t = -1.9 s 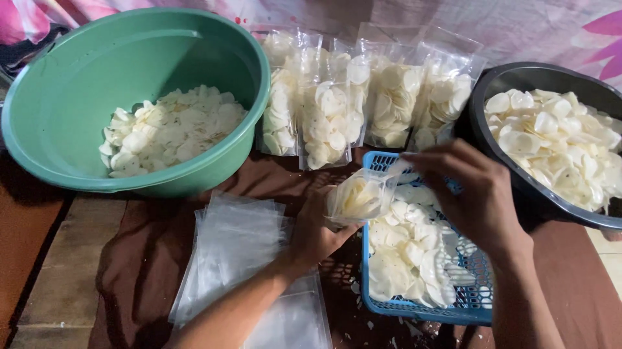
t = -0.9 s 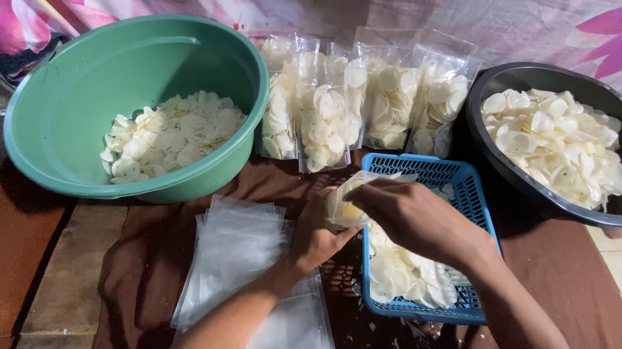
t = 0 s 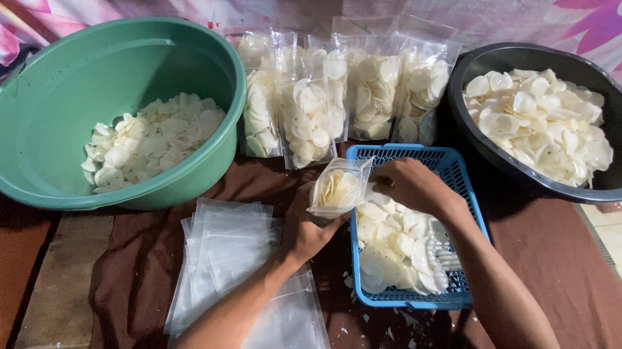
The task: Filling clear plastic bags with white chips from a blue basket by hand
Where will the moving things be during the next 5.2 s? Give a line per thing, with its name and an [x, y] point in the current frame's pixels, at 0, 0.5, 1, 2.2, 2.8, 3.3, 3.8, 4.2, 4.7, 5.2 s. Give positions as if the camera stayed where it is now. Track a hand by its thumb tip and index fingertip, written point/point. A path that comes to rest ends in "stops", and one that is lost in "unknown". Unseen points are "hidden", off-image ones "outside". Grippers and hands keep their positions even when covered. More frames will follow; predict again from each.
clear plastic bag full of chips: [338, 189] [339, 191] [333, 201] [342, 195] [336, 200] [335, 202] [341, 194] [341, 193] [345, 196] [334, 199]
white chip: hidden hidden hidden hidden hidden hidden hidden hidden [396, 151] [338, 180]
left hand: [351, 212]/[325, 186] [350, 217]/[325, 188] [349, 218]/[327, 185] [353, 216]/[329, 188] [351, 218]/[327, 186] [352, 216]/[327, 189] [353, 215]/[327, 187] [352, 215]/[327, 189] [349, 220]/[337, 193] [349, 218]/[325, 186]
right hand: [374, 185]/[374, 186] [392, 157]/[391, 152] [352, 191]/[344, 181] [386, 196]/[380, 196] [359, 196]/[335, 182] [354, 188]/[340, 195] [388, 185]/[386, 181] [381, 198]/[380, 187] [410, 162]/[403, 148] [361, 202]/[341, 189]

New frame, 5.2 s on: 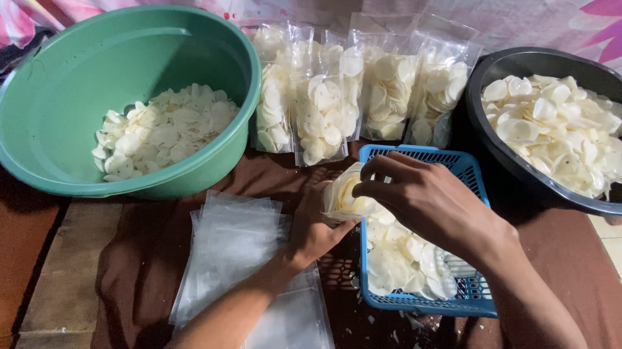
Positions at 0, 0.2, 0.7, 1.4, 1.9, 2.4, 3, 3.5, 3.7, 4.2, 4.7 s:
clear plastic bag full of chips: [346, 197] [346, 196] [344, 200] [357, 187] [364, 193] [352, 196] [348, 200] [351, 199] [351, 200] stops
white chip: hidden hidden hidden [411, 191] [404, 163] [355, 177] [354, 180] hidden hidden hidden hidden
right hand: [376, 201]/[356, 187] [374, 198]/[353, 185] [370, 206]/[361, 201] [411, 201]/[407, 185] [418, 167]/[411, 160] [377, 199]/[359, 183] [381, 199]/[362, 185] [390, 208]/[369, 193] [392, 204]/[369, 186] [376, 199]/[366, 187] [393, 212]/[369, 198]

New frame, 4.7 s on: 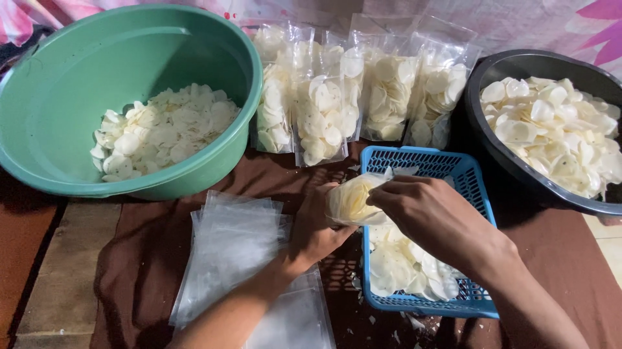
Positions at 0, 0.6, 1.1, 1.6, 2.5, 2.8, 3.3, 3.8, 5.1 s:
clear plastic bag full of chips: [355, 201] [352, 185] [395, 88] [414, 100] [427, 106] stops
clear plastic zip bag: hidden hidden hidden hidden hidden hidden hidden [244, 252] [297, 261]
left hand: [359, 220]/[342, 187] [360, 214]/[327, 176] [353, 206]/[308, 164] [354, 207]/[320, 168] [267, 142]/[298, 171] [221, 151]/[272, 176] [253, 239]/[259, 248] [242, 266]/[258, 270] [324, 294]/[313, 277]
right hand: [394, 210]/[370, 196] [363, 206]/[369, 187] [427, 67]/[429, 66] [435, 66]/[437, 66] [303, 222]/[307, 234] [305, 248]/[299, 247] [265, 224]/[259, 213] [259, 260]/[262, 256] [344, 284]/[343, 277]

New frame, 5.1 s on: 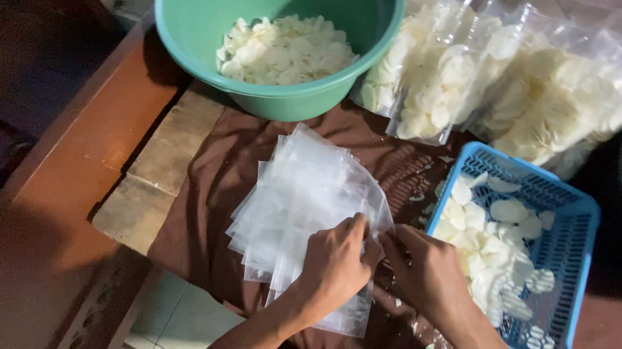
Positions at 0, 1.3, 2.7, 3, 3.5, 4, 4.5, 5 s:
clear plastic zip bag: [355, 208] [401, 220] outside outside [457, 291] [428, 293] [416, 149] [414, 161]
left hand: [365, 247]/[362, 229] [391, 300]/[393, 296] outside [321, 312]/[404, 312] [406, 305]/[407, 271] [421, 329]/[401, 238] [412, 189]/[410, 132] [405, 197]/[406, 149]
right hand: [389, 247]/[390, 241] [415, 290]/[417, 240] outside outside [431, 320]/[551, 290] outside/[524, 336] [434, 311]/[497, 248] [524, 207]/[526, 201]

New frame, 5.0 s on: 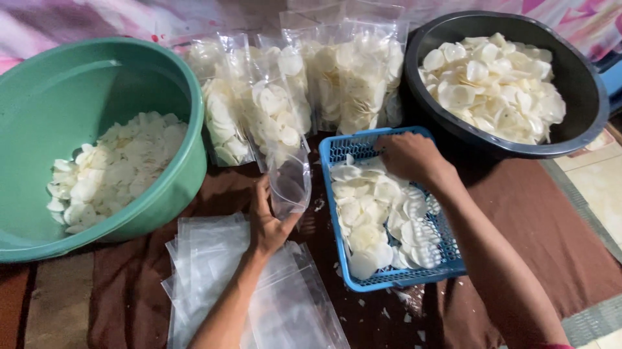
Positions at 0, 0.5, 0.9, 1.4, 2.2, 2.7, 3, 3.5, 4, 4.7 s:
clear plastic zip bag: [290, 179] [295, 182] [299, 177] [301, 182] [307, 182] [309, 184] [310, 180] [290, 199] [305, 181] [309, 179]
white chip: hidden hidden hidden hidden [369, 160] [344, 165] [335, 165] [288, 196] hidden hidden
left hand: [304, 210]/[277, 175] [310, 214]/[277, 170] [301, 208]/[276, 166] [298, 212]/[278, 169] [309, 210]/[284, 176] [314, 204]/[283, 170] [314, 202]/[280, 167] [313, 203]/[287, 178] [307, 200]/[277, 171] [308, 200]/[276, 170]
right hand: [383, 157]/[382, 152] [343, 185]/[340, 175] [345, 141]/[345, 116] [353, 141]/[356, 132] [365, 150]/[380, 150] [361, 148]/[378, 169] [351, 159]/[370, 176] [363, 147]/[371, 150] [365, 178]/[369, 174] [385, 119]/[384, 140]

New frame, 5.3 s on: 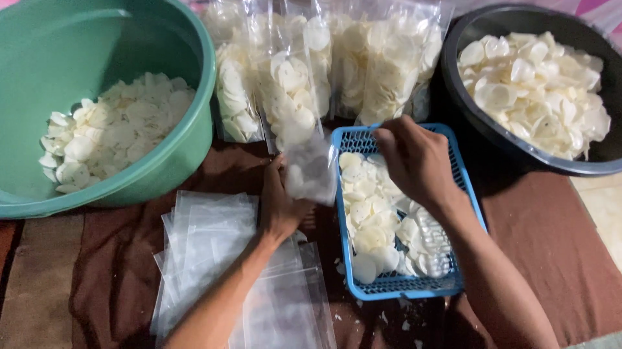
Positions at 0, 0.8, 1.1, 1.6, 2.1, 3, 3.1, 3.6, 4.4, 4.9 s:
clear plastic zip bag: [309, 170] [314, 163] [316, 164] [329, 171] [320, 163] [314, 170] [283, 193] [311, 161] [324, 164] [320, 165]
pile of white chips: [387, 221] [387, 221] [387, 221] [387, 221] [387, 221] [387, 221] [387, 221] [384, 214] [395, 201] [373, 177]
left hand: [317, 188]/[287, 152] [318, 190]/[289, 157] [315, 188]/[289, 155] [317, 195]/[290, 155] [316, 188]/[287, 157] [316, 193]/[287, 158] [306, 175]/[280, 158] [320, 191]/[287, 157] stops
right hand: [377, 134]/[380, 136] [376, 162]/[381, 163] [372, 161]/[389, 164] [377, 150]/[399, 179] [363, 188]/[360, 179] [400, 144]/[399, 167] [403, 127]/[414, 157] [358, 250]/[361, 178] [420, 274]/[420, 206] [377, 167]/[386, 130]

